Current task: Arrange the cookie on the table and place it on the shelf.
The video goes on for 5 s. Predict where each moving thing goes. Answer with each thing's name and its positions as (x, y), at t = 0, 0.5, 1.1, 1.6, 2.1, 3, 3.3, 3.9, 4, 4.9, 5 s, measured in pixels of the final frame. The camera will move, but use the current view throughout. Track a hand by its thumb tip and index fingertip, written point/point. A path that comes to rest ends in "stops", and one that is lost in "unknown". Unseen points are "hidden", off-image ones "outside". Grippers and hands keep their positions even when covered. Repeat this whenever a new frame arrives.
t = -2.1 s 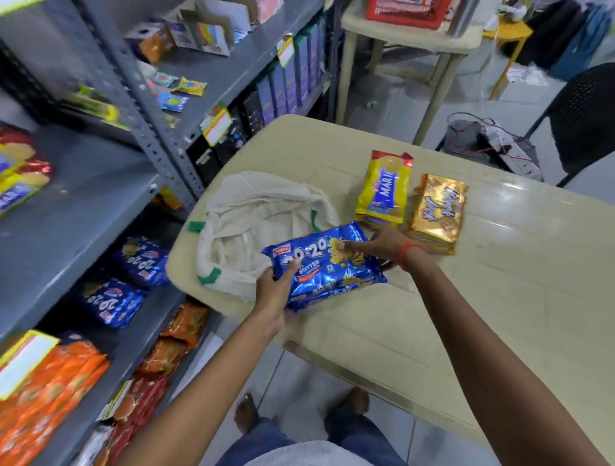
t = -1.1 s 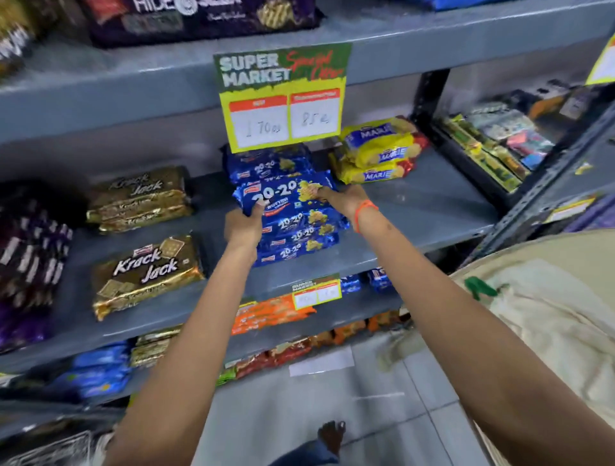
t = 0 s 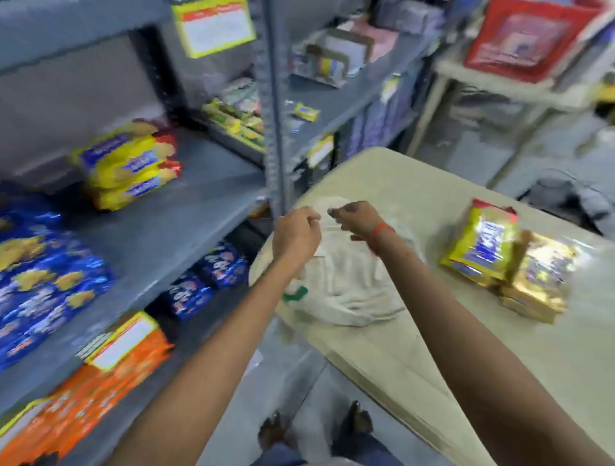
stack of gold Krack Jack packs: (540, 274) (540, 274) (548, 274) (565, 219) (325, 198) outside outside outside outside outside outside
left hand: (310, 220)/(318, 218) (547, 240)/(526, 222) (599, 255)/(544, 246) (597, 167)/(525, 173) (289, 170)/(266, 182) outside outside outside outside (120, 190)/(130, 185) (218, 171)/(220, 168)

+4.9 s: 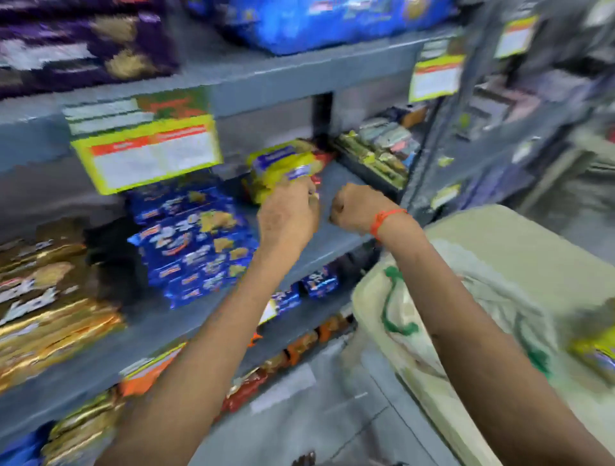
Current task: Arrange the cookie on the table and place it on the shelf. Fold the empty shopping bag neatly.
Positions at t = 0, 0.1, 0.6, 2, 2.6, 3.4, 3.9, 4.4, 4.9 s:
stack of yellow Marie biscuit packs: (598, 344) (598, 344) (598, 344) outside (465, 243) (317, 203) (318, 201) stops
white cloth bag with green handles: (476, 312) (476, 312) (476, 312) (476, 312) (476, 312) (476, 312) (476, 312) (476, 312) (459, 315)
left hand: (322, 193)/(324, 191) (399, 196)/(396, 193) (606, 276)/(594, 244) outside/(585, 286) (453, 228)/(438, 244) (303, 186)/(300, 209) (371, 190)/(366, 184) (445, 267)/(439, 263) (469, 290)/(467, 268)
right hand: (353, 218)/(358, 231) (419, 219)/(422, 221) outside outside (506, 224)/(491, 245) (336, 172)/(353, 189) (380, 189)/(400, 198) (482, 283)/(494, 300) (467, 365)/(484, 392)

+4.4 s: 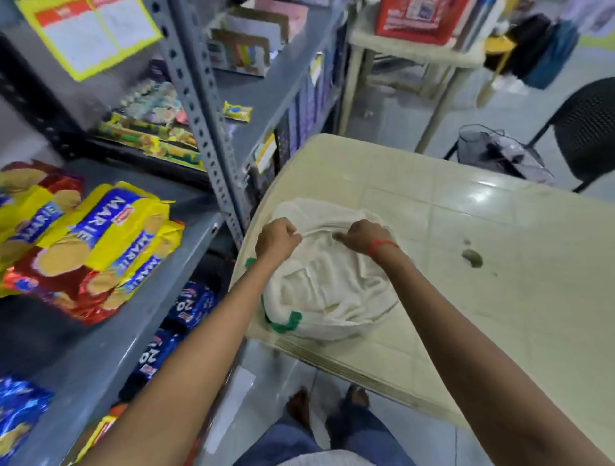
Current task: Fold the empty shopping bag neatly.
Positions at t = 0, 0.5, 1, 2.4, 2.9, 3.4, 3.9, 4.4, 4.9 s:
white cloth bag with green handles: (329, 271) (330, 272) (331, 272) (371, 237) (368, 255) (353, 243) (359, 293) stops
left hand: (299, 235)/(292, 232) (330, 241)/(320, 217) (328, 210)/(325, 214) (256, 254)/(242, 266) (271, 219)/(276, 225) (318, 278)/(309, 254) (304, 303)/(300, 299) (340, 266)/(333, 242) (329, 321)/(312, 272)
right hand: (335, 237)/(351, 244) (356, 315)/(377, 331) (367, 311)/(370, 308) (524, 280)/(519, 289) (483, 231)/(484, 233) (397, 276)/(399, 254) (414, 313)/(412, 310) (382, 268)/(386, 245) (372, 327)/(379, 282)

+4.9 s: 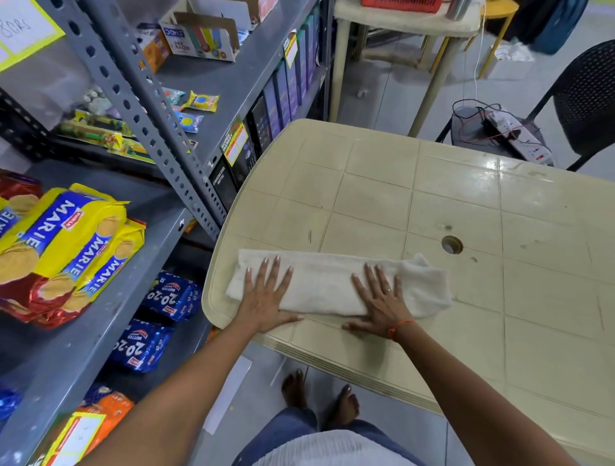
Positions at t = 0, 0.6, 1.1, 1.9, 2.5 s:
white cloth bag with green handles: (336, 284) (344, 262) (324, 232) (270, 234) (276, 270)
left hand: (302, 314)/(287, 265) (329, 260)/(327, 245) (292, 209)/(319, 206) (232, 228)/(240, 225) (282, 302)/(263, 260)
right hand: (346, 319)/(356, 274) (357, 269)/(360, 240) (353, 215)/(360, 203) (300, 240)/(292, 234) (274, 271)/(278, 244)

